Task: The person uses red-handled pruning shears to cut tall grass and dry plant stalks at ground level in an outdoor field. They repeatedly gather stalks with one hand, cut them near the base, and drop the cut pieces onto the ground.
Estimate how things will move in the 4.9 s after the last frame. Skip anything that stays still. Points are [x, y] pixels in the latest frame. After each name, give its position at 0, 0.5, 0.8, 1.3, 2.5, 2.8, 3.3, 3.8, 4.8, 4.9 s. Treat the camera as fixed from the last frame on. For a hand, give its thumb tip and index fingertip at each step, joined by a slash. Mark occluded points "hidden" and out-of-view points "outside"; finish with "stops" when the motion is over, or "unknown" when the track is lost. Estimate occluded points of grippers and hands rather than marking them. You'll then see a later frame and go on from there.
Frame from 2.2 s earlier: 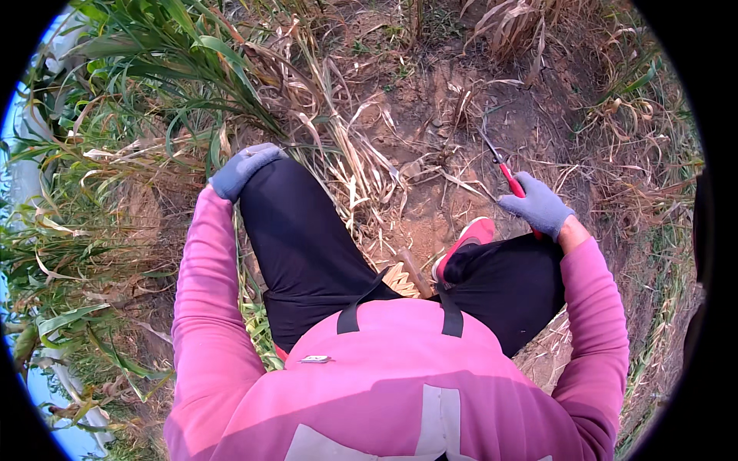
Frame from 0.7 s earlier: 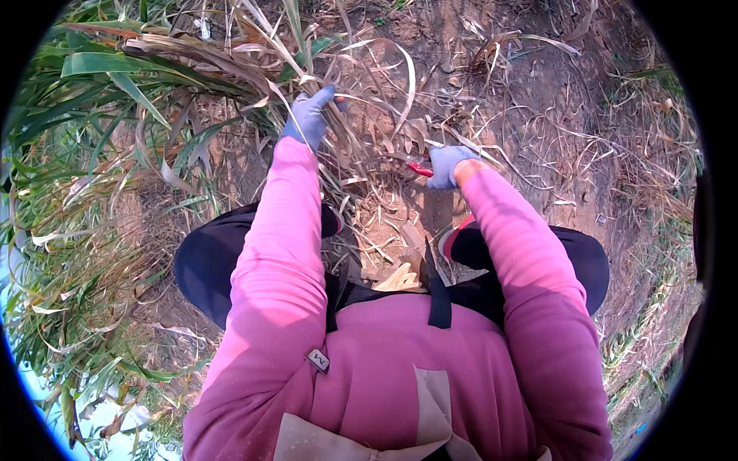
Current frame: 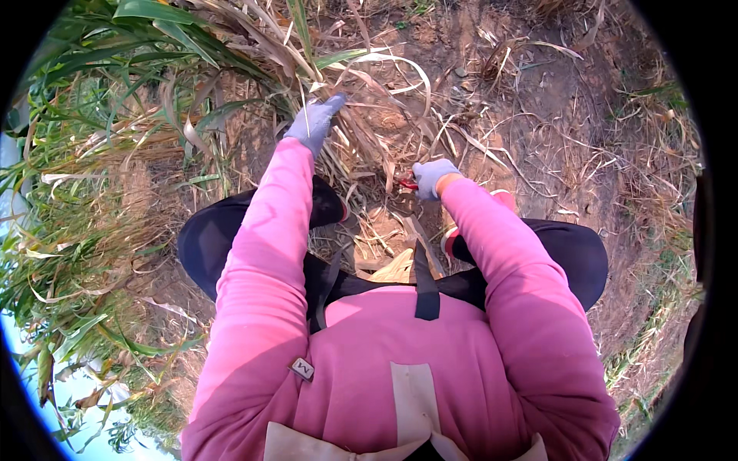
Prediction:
red-handled pruning shears: [406, 183] [411, 182] [416, 175] [396, 184] [399, 168] [404, 167] [413, 185] [393, 181] [386, 198] [395, 204]
bunch of green and dry stalks: [300, 90] [301, 84] [300, 102] [291, 100] [309, 126] [318, 120] [307, 140] [284, 175] [271, 162] [270, 159]
left hand: [337, 95]/[342, 105] [333, 88]/[339, 95] [331, 108]/[329, 120] [324, 107]/[322, 113] [327, 135]/[318, 140] [332, 128]/[335, 128] [331, 163]/[337, 152] [310, 174]/[305, 169] [295, 162]/[296, 155] [293, 159]/[294, 154]
right hand: [424, 188]/[423, 174] [431, 190]/[432, 170] [432, 185]/[434, 165] [416, 183]/[410, 166] [411, 178]/[419, 168] [415, 175]/[422, 166] [425, 184]/[422, 169] [410, 175]/[405, 163] [400, 198]/[401, 194] [406, 202]/[407, 193]

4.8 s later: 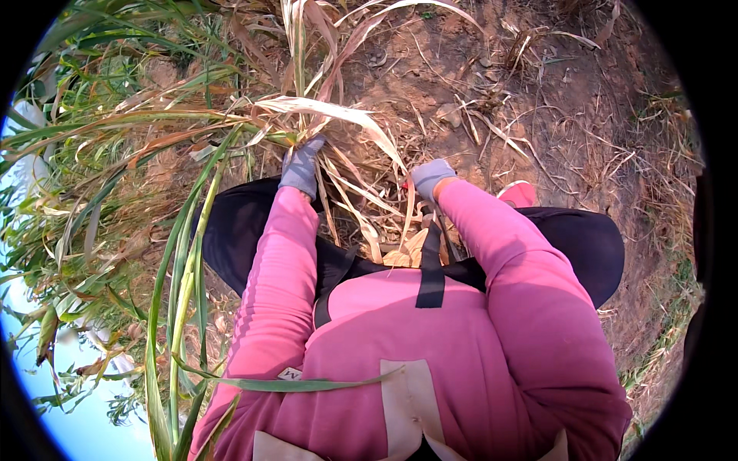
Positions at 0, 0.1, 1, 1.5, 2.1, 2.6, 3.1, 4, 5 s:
red-handled pruning shears: [406, 182] [415, 188] [400, 194] [416, 163] [419, 129] [399, 90] [394, 99] [391, 101] [386, 138]
bunch of green and dry stalks: [294, 138] [294, 136] [300, 126] [294, 121] [200, 139] [156, 352] [270, 377] [315, 369] [267, 286]
left hand: [318, 139]/[319, 134] [316, 136]/[317, 132] [322, 126]/[323, 123] [316, 122]/[314, 117] [195, 139]/[200, 120] [155, 352]/[157, 342] [267, 370]/[275, 367] [346, 433]/[346, 434] [244, 303]/[243, 302]
right hand: [420, 182]/[422, 179] [426, 187]/[427, 179] [412, 191]/[412, 186] [435, 164]/[434, 149] [434, 141]/[439, 133] [405, 107]/[413, 91] [407, 116]/[414, 104] [402, 119]/[409, 108] [401, 154]/[409, 129]

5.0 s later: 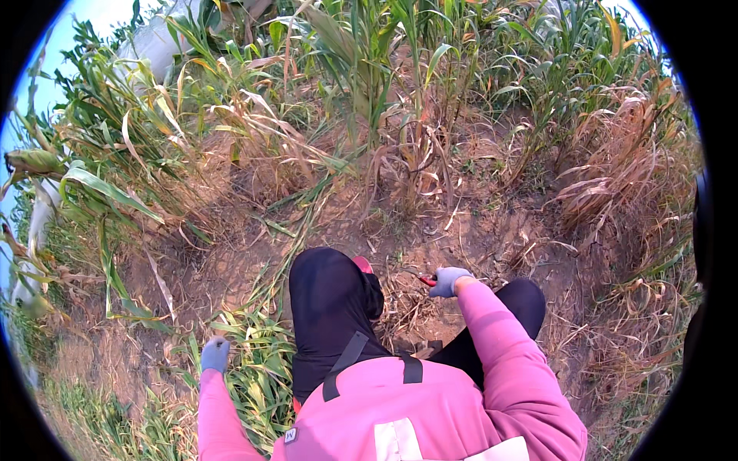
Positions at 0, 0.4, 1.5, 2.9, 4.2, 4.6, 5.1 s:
red-handled pruning shears: [426, 280] [455, 260] [386, 247] [416, 258] [410, 222] [421, 233] [409, 233]
small bunch of leafy green stalks: [371, 144] [371, 144] [339, 148] [370, 150] [381, 150] [374, 152] [382, 149]
left hand: [226, 345]/[224, 345] [318, 210]/[315, 205] [342, 145]/[340, 157] [378, 150]/[376, 152] [387, 162]/[387, 167] [380, 161]/[380, 163] [390, 160]/[388, 162]
right hand: [433, 293]/[440, 281] [458, 279]/[468, 271] [390, 250]/[397, 245] [415, 263]/[425, 261] [420, 219]/[420, 223] [424, 241]/[429, 234] [418, 237]/[421, 233]

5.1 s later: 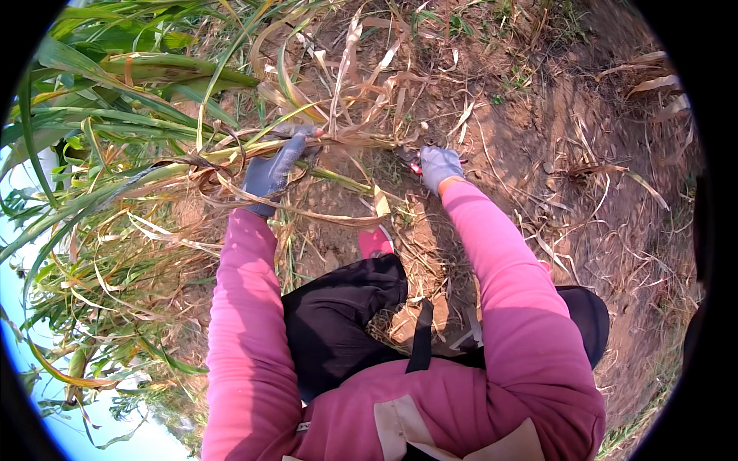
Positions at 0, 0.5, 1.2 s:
red-handled pruning shears: [413, 165] [441, 166] [436, 195]
small bunch of leafy green stalks: [263, 154] [176, 297] [297, 438]
left hand: [301, 136]/[306, 133] [154, 284]/[169, 282] [321, 449]/[319, 452]
right hand: [427, 166]/[430, 157] [448, 183]/[462, 170] [443, 215]/[451, 189]

